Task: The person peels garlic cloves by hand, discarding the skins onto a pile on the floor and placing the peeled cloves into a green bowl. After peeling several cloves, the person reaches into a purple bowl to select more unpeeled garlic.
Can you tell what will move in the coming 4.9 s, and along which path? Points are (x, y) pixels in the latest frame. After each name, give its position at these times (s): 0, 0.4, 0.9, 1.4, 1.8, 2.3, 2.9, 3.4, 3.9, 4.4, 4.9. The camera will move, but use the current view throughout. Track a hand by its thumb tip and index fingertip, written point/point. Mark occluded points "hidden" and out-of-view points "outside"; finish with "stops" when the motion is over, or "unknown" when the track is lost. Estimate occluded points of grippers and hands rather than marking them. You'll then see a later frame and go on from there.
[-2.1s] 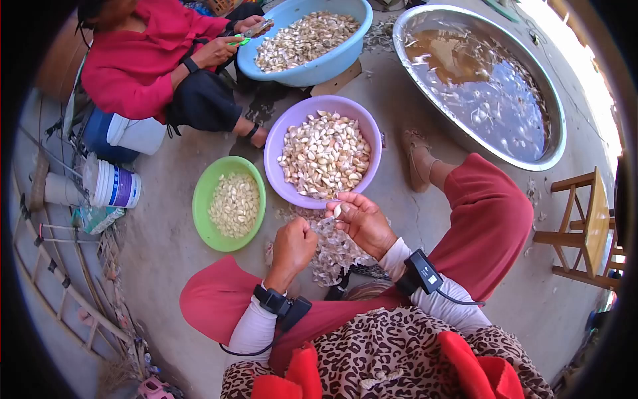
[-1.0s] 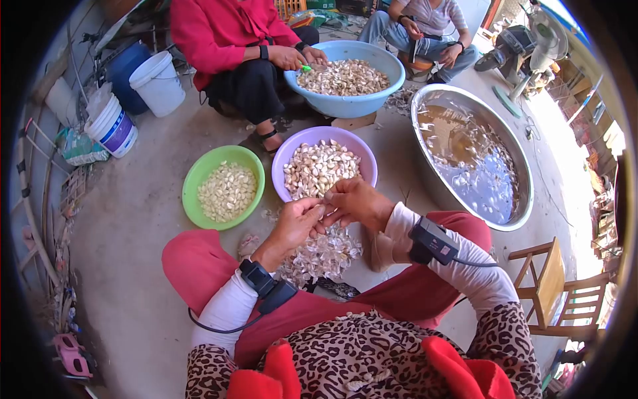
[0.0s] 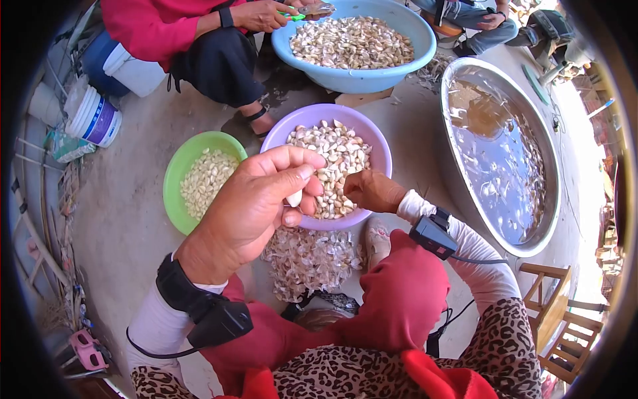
garlic clove: (294, 198) (316, 183) (309, 180) hidden hidden hidden hidden (295, 208) (299, 207) (304, 206) (305, 205)
garlic clove: hidden hidden hidden (325, 167) (304, 180) (303, 198) (322, 189) (320, 203) (338, 190) (328, 198) (323, 200)
left hand: (307, 160)/(321, 172) (332, 163)/(339, 173) (322, 162)/(326, 174) (315, 172)/(318, 177) (296, 183)/(300, 188) (297, 200)/(300, 207) (314, 190)/(317, 194) (311, 205)/(313, 207) (307, 206)/(309, 208) (324, 207)/(323, 203) (322, 205)/(319, 200)
right hand: (353, 195)/(350, 195) (347, 203)/(343, 199) (345, 197)/(345, 192) (329, 174)/(327, 164) (306, 187)/(305, 179) (307, 205)/(302, 194) (326, 197)/(325, 186) (323, 210)/(320, 198) (343, 198)/(340, 184) (335, 204)/(331, 195) (333, 199)/(328, 197)

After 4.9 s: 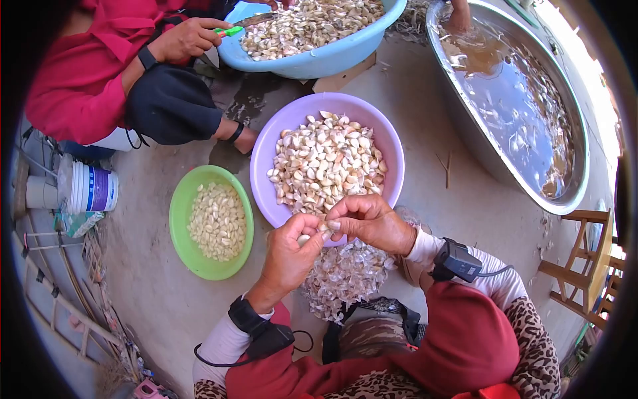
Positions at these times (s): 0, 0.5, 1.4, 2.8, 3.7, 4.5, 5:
garlic clove: (303, 239) (304, 239) (308, 247) (310, 238) (318, 240) (323, 247) (318, 244)
left hand: (324, 233)/(320, 228) (325, 231)/(325, 228) (330, 239)/(329, 233) (325, 234)/(324, 213) (336, 236)/(334, 214) (328, 227)/(335, 218) (320, 224)/(329, 214)
right hand: (335, 224)/(329, 223) (336, 224)/(330, 227) (338, 231)/(342, 232) (342, 236)/(343, 235) (348, 225)/(347, 226) (347, 229)/(349, 226) (346, 258)/(344, 244)

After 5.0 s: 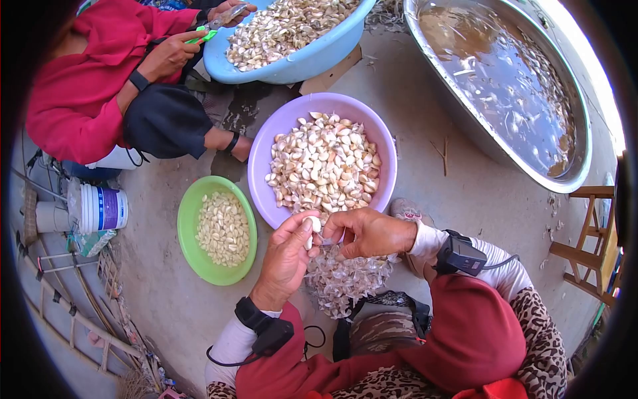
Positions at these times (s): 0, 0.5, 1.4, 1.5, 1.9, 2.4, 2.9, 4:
garlic clove: (308, 242) (314, 244) (318, 247) (317, 248) (319, 249) (315, 246) (231, 236) hidden
garlic clove: (315, 223) (321, 225) (323, 230) (322, 230) (326, 232) (317, 226) (231, 226) hidden
left hand: (307, 223)/(317, 213) (312, 225)/(322, 213) (315, 228)/(327, 219) (314, 226)/(328, 216) (316, 224)/(329, 218) (308, 223)/(324, 221) (227, 225)/(227, 219) (310, 250)/(310, 244)
right hand: (338, 254)/(334, 241) (329, 236)/(331, 236) (338, 215)/(343, 219) (340, 215)/(344, 216) (332, 227)/(334, 223) (339, 223)/(343, 224) (352, 255)/(343, 256) (345, 212)/(337, 203)

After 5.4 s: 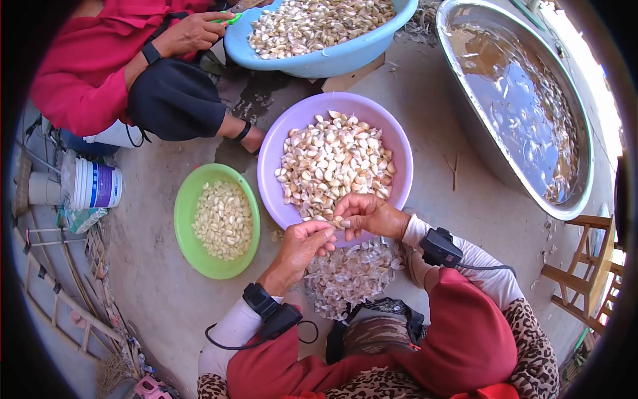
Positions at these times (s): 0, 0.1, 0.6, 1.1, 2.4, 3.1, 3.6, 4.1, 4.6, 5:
garlic clove: (341, 222) (340, 223) (339, 233) (334, 229) (334, 241) (341, 223) (337, 228) (334, 232) (338, 235) (350, 219)
left hand: (330, 230)/(334, 229) (332, 228)/(336, 228) (329, 237)/(333, 237) (330, 233)/(333, 232) (329, 241)/(332, 241) (322, 235)/(324, 238) (329, 239)/(333, 237) (327, 238)/(331, 236) (329, 241)/(333, 241) (331, 260)/(332, 261)
right hand: (345, 223)/(338, 219) (345, 224)/(337, 219) (345, 232)/(336, 229) (339, 231)/(333, 227) (339, 245)/(329, 239) (343, 233)/(335, 221) (342, 233)/(336, 222) (340, 232)/(335, 227) (343, 224)/(334, 231) (352, 209)/(340, 214)

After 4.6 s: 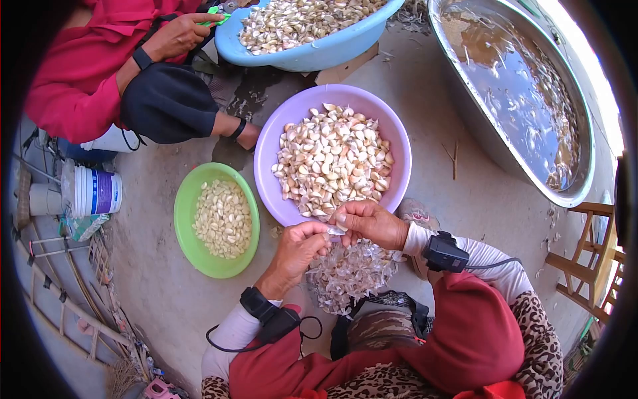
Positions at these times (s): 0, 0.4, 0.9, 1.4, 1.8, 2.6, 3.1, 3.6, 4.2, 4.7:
garlic clove: (336, 229) (348, 212) (335, 231) (331, 232) hidden hidden hidden hidden hidden (309, 236)
left hand: (328, 235)/(332, 235) (331, 254)/(331, 256) (332, 238)/(327, 234) (332, 239)/(328, 240) (328, 257)/(328, 259) (316, 257)/(319, 258) (304, 230)/(308, 226) (323, 222)/(326, 222) (321, 229)/(323, 225) (321, 230)/(321, 228)
right hand: (340, 218)/(332, 225) (350, 201)/(337, 207) (335, 217)/(333, 224) (336, 225)/(331, 229) (342, 214)/(348, 213) (329, 223)/(327, 216) (326, 217)/(320, 213) (335, 221)/(320, 209) (334, 217)/(326, 208) (332, 223)/(325, 213)

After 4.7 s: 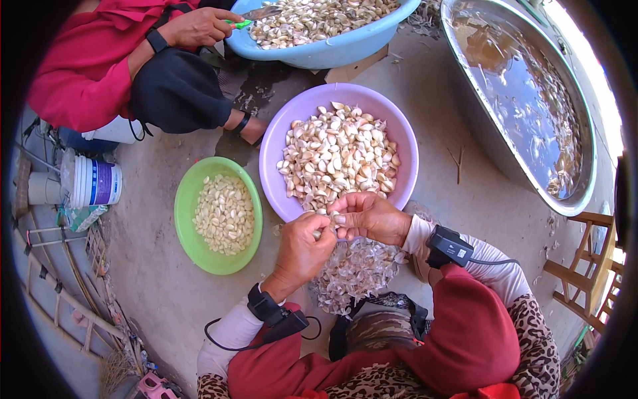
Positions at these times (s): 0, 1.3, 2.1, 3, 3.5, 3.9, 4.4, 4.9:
garlic clove: (334, 217) (338, 221) (339, 216) (337, 221) (336, 216) (336, 193) (269, 274) outside
left hand: (329, 229)/(329, 227) (333, 229)/(335, 230) (330, 224)/(334, 231) (331, 225)/(334, 223) (324, 220)/(326, 221) (308, 210)/(315, 212) (259, 292)/(271, 291) outside
right hand: (340, 222)/(332, 211) (341, 219)/(332, 216) (340, 221)/(328, 212) (339, 224)/(336, 222) (341, 215)/(335, 212) (338, 196)/(331, 189) (281, 292)/(266, 274) outside

